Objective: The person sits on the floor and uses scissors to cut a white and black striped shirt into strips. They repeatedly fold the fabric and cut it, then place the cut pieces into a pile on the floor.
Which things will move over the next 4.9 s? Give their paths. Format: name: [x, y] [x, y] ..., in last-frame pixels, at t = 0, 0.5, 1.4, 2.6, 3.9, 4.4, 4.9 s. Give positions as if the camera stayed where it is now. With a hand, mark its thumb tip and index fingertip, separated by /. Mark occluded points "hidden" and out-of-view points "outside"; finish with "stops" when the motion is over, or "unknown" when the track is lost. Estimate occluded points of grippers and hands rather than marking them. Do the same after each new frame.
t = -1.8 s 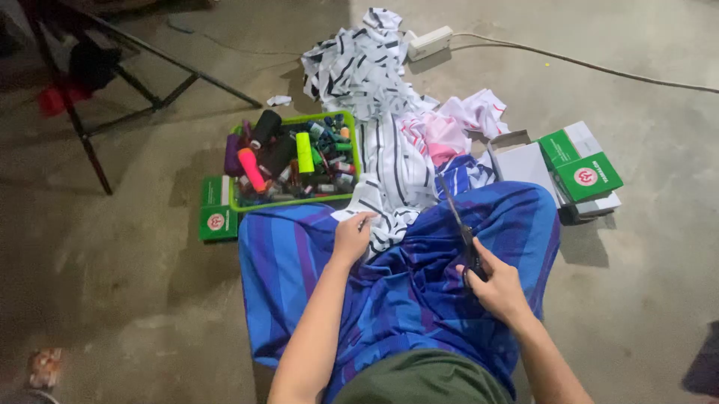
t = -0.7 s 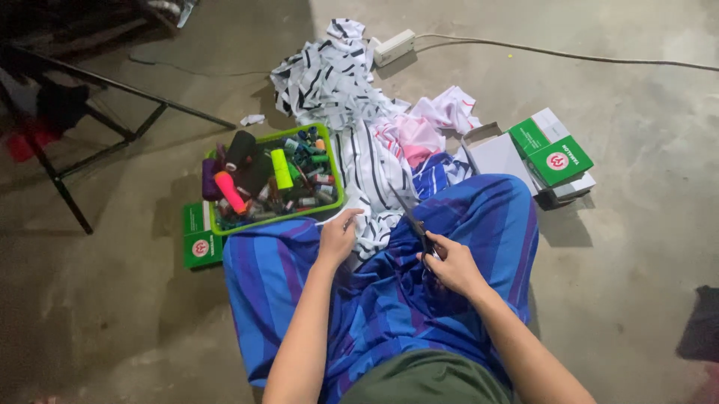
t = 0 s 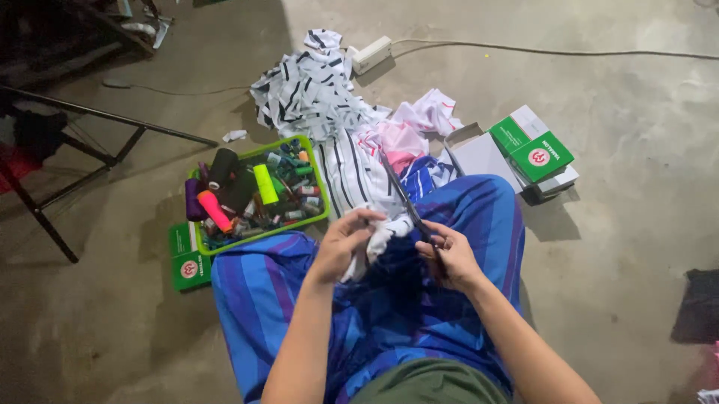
large black scissors: [418, 221] [390, 209] [436, 227] [411, 204] [468, 184] stops
white and black striped shirt fabric: [371, 238] [388, 286] [390, 282] [386, 271] [397, 236] [398, 237] [393, 222]
left hand: [373, 229]/[386, 213] [366, 296]/[382, 268] [347, 301]/[361, 292] [385, 298]/[398, 267] [348, 218]/[358, 210] [341, 226]/[357, 221] [340, 241]/[351, 229]
right hand: [417, 245]/[421, 224] [406, 272]/[411, 237] [442, 279]/[445, 253] [402, 250]/[414, 222] [464, 231]/[476, 210] [463, 220]/[478, 201] [463, 231]/[479, 209]

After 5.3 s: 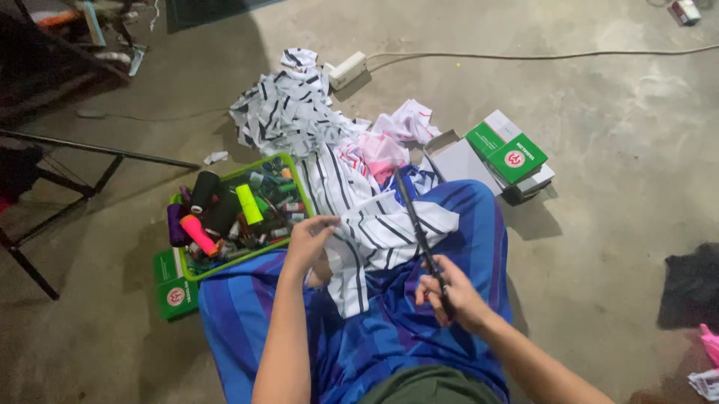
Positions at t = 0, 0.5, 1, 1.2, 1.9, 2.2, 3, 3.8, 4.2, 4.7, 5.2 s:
large black scissors: [425, 247] [412, 255] [401, 262] [401, 265] [398, 268] [396, 271] [383, 273] [380, 274] [381, 273] [380, 279] [379, 282]
white and black striped shirt fabric: [380, 238] [377, 235] [378, 236] [377, 235] [362, 226] [360, 228] [354, 235] [348, 231] [347, 232] stops
left hand: [336, 231]/[341, 219] [345, 210]/[352, 198] [337, 200]/[341, 184] [331, 196]/[340, 183] [325, 187]/[317, 157] [332, 196]/[323, 159] [327, 193]/[327, 166] [334, 205]/[317, 155] [339, 217]/[316, 157] [341, 228]/[313, 165] [340, 233]/[313, 168]
right hand: [422, 276]/[420, 264] [418, 290]/[407, 269] [416, 317]/[407, 274] [419, 323]/[407, 278] [436, 328]/[408, 285] [435, 329]/[405, 285] [416, 329]/[393, 287] [416, 337]/[392, 289] [411, 337]/[391, 289] [406, 343]/[391, 288] [407, 353]/[389, 295]

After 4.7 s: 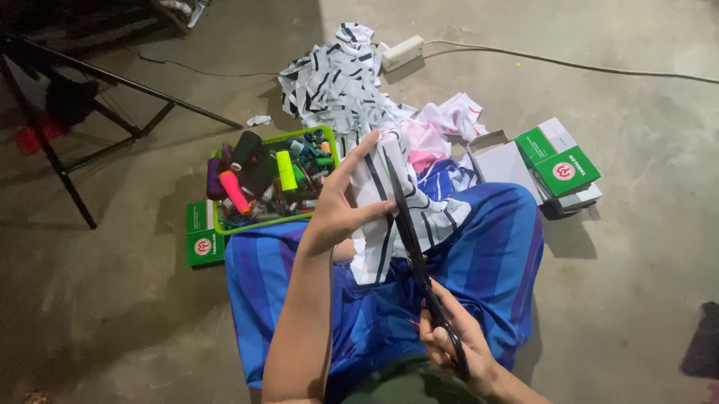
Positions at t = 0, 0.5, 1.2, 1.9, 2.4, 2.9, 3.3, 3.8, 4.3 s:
left hand: [395, 204]/[377, 136] [394, 208]/[377, 140] [397, 215]/[380, 140] [389, 195]/[383, 142] [393, 210]/[378, 138] [379, 193]/[378, 151] [383, 210]/[376, 144] [388, 221]/[373, 143] [373, 191]/[376, 153]
right hand: [437, 330]/[425, 275] [438, 339]/[423, 281] [437, 340]/[422, 282] [437, 341]/[418, 283] [436, 341]/[421, 282] [431, 345]/[420, 287] [431, 347]/[417, 287] [428, 349]/[416, 289] [424, 346]/[416, 288]

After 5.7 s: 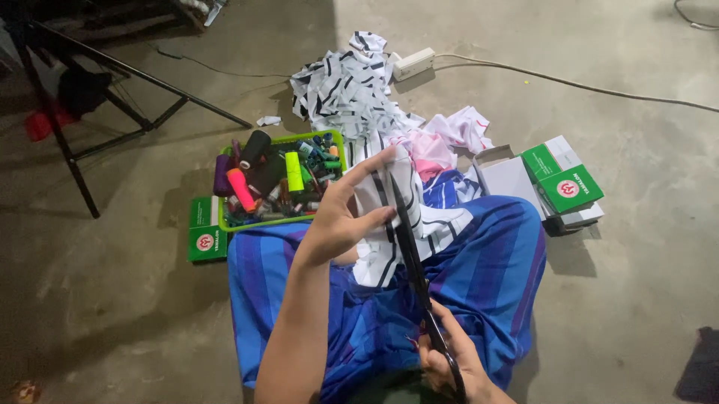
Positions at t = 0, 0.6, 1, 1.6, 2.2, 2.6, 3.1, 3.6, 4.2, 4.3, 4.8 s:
large black scissors: [416, 275] [417, 274] [416, 275] [415, 274] [419, 271] [422, 267] [419, 269] [423, 269] [438, 240] [431, 229] [408, 215]
white and black striped shirt fabric: [409, 224] [412, 227] [415, 232] [419, 233] [426, 235] [431, 235] [428, 237] [433, 238] [411, 252] stops
white and black striped fabric strip: hidden hidden hidden hidden hidden hidden hidden hidden [403, 337] [411, 331] [392, 283]
left hand: [395, 210]/[393, 152] [403, 229]/[393, 153] [389, 197]/[391, 153] [373, 205]/[379, 192] [372, 210]/[390, 204] [375, 215]/[393, 200] [375, 220]/[394, 202] [393, 233]/[407, 223] [407, 338]/[399, 328] [413, 326]/[405, 315] [374, 267]/[384, 265]
right hand: [430, 357]/[423, 299] [429, 355]/[425, 298] [425, 351]/[426, 298] [430, 351]/[420, 297] [435, 358]/[421, 295] [437, 352]/[424, 291] [427, 351]/[426, 293] [432, 345]/[425, 292] [443, 272]/[443, 239] [439, 256]/[435, 238] [415, 252]/[417, 250]

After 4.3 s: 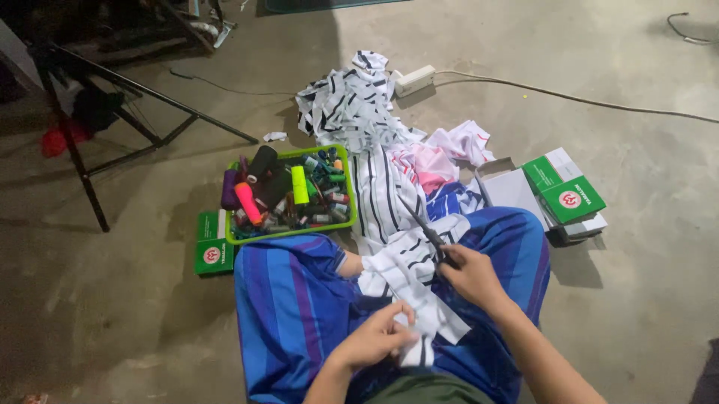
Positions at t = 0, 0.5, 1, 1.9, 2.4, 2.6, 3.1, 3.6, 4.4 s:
large black scissors: [435, 240] [411, 226] stops
white and black striped fabric strip: [416, 342] [396, 294] [411, 276] [482, 270] [409, 289] [408, 293] [420, 304] [447, 223] [432, 176]
left hand: [418, 337]/[410, 326] [379, 278]/[389, 276] [422, 304]/[428, 268] [416, 325]/[411, 331] [391, 284]/[382, 299] [407, 292]/[415, 280] [435, 337]/[431, 281] [376, 224]/[385, 223] [424, 198]/[417, 197]
right hand: [443, 267]/[439, 250] [419, 263]/[421, 261] [407, 303]/[402, 293] [470, 271]/[476, 281] [436, 327]/[427, 297] [409, 325]/[400, 306] [425, 307]/[432, 315] [449, 199]/[434, 184] [472, 177]/[446, 150]

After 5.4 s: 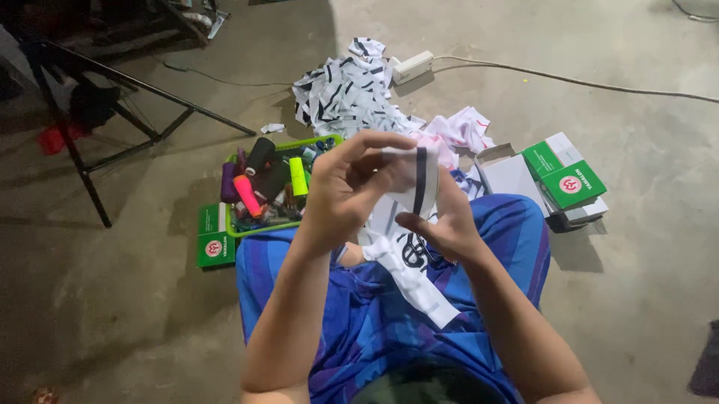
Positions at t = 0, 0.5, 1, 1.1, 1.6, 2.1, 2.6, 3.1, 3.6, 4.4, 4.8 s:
large black scissors: [413, 220] [413, 220] [413, 220] [413, 220] [413, 220] [413, 220] [402, 208] [436, 179] [410, 185] stops
white and black striped shirt fabric: [407, 264] [407, 264] [407, 264] [407, 264] [407, 264] [392, 264] [386, 263] [384, 251] [368, 240] [346, 207] [401, 269]
white and black striped fabric strip: [411, 185] [389, 245] [581, 182] [643, 168] hidden hidden hidden hidden hidden hidden hidden
left hand: [404, 169]/[418, 148] [377, 169]/[380, 157] [358, 267]/[361, 254] [355, 262]/[355, 254] [370, 263]/[371, 254] [373, 264]/[375, 257] [371, 262]/[372, 255] [407, 293]/[408, 288] [361, 255]/[363, 249] [367, 206]/[368, 185] [405, 314]/[414, 310]
right hand: [399, 216]/[409, 170] [394, 285]/[382, 279] [543, 216]/[555, 188] [638, 178]/[625, 167] [360, 217]/[344, 195] [399, 238]/[399, 214] [397, 225]/[413, 200] [425, 186]/[429, 173] [420, 196]/[411, 190] [398, 287]/[381, 270] [417, 251]/[410, 227]

